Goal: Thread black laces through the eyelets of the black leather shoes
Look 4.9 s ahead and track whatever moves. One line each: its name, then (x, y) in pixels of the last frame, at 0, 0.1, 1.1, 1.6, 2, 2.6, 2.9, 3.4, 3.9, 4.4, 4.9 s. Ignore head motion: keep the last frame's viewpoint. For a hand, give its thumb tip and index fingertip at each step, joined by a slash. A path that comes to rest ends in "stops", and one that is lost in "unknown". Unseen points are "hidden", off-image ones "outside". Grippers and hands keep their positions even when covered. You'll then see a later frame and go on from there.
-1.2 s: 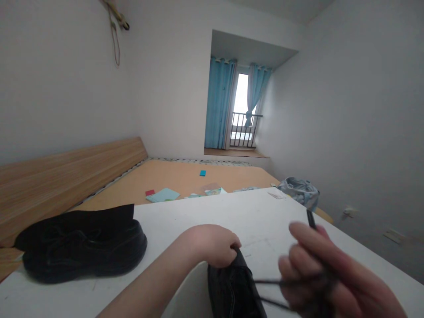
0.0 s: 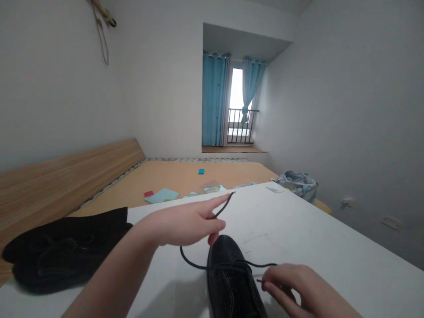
black shoelace: (232, 264) (236, 264) (255, 269) (257, 276) (243, 255) (238, 261) (234, 260) (242, 261) (226, 269) stops
black leather shoe: (232, 281) (232, 281) (240, 300) (238, 291) (232, 285) (232, 285) (232, 285) (232, 285) (231, 284) (234, 282) (233, 287)
left hand: (223, 224)/(227, 206) (232, 235)/(242, 222) (248, 281)/(249, 280) (238, 258)/(239, 264) (237, 198)/(244, 197) (227, 223)/(235, 221) (218, 231)/(222, 235) (231, 245)/(228, 253) (203, 269)/(202, 288) (210, 267)/(208, 285) (209, 277)/(202, 297)
right hand: (266, 282)/(267, 300) (266, 290)/(271, 312) (268, 287)/(266, 298) (252, 264)/(251, 267) (260, 206)/(261, 231) (236, 224)/(237, 240) (234, 226)/(244, 244) (231, 238)/(243, 247) (229, 294)/(228, 283) (230, 291)/(229, 283) (235, 288)/(225, 283)

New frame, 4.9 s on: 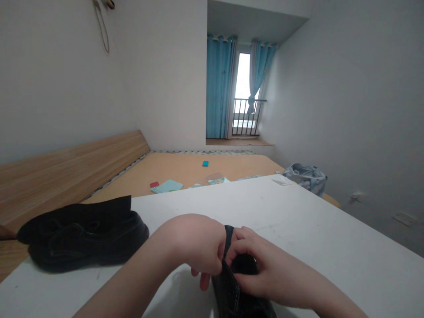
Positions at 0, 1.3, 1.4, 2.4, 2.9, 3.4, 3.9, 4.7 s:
black shoelace: (229, 259) (246, 245) (246, 245) (259, 260) (267, 273) (283, 300) (246, 228) (254, 228)
black leather shoe: (237, 279) (240, 276) (240, 276) (238, 284) (236, 288) (237, 293) (239, 293) (245, 288)
left hand: (212, 267)/(205, 287) (256, 206)/(258, 209) (257, 206)/(257, 210) (248, 257)/(247, 255) (230, 247)/(248, 252) (223, 256)/(246, 256) (220, 262)/(244, 263) (258, 209)/(250, 227)
right hand: (239, 279)/(228, 273) (253, 205)/(253, 217) (254, 205)/(254, 218) (264, 257)/(263, 268) unknown

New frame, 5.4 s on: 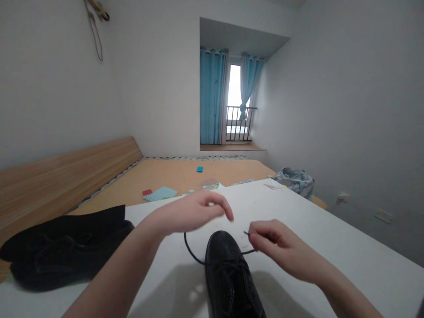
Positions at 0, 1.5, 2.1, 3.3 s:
black shoelace: (224, 261) (252, 278) (224, 264) (249, 260)
left hand: (224, 214)/(229, 219) (234, 251)/(233, 258) (210, 276)/(209, 289) (249, 229)/(247, 237)
right hand: (247, 235)/(260, 252) (238, 255)/(241, 269) (245, 287)/(230, 290) (262, 228)/(251, 226)

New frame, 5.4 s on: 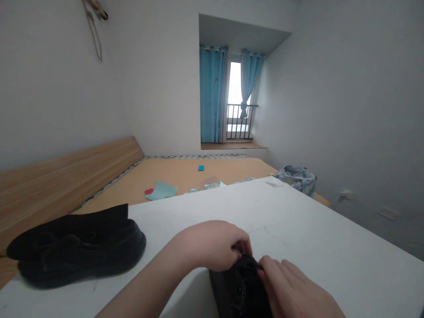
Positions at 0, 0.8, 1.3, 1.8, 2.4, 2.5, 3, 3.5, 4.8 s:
black shoelace: (253, 263) (246, 247) (242, 237) (253, 234) (257, 227) (255, 224) (245, 250) (240, 239) (242, 242)
left hand: (237, 257)/(250, 260) (228, 259)/(246, 259) (227, 272)/(236, 267) (250, 263)/(247, 270) (250, 242)/(249, 255) (251, 244)/(248, 254) (255, 233)/(246, 253) (256, 231)/(248, 255) (244, 233)/(237, 246)

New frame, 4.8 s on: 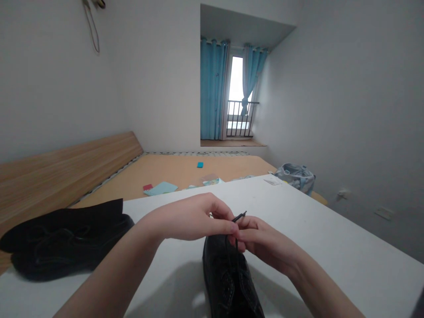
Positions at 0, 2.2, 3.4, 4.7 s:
black shoelace: (235, 238) (278, 262) (286, 268) (290, 265)
black leather shoe: (229, 279) (283, 274) (288, 281) (288, 281)
left hand: (238, 230)/(230, 243) (273, 267)/(267, 272) (250, 241)/(243, 257) (278, 271)/(282, 279)
right hand: (232, 236)/(231, 240) (285, 272)/(287, 291) (315, 277)/(301, 273) (273, 264)/(287, 283)

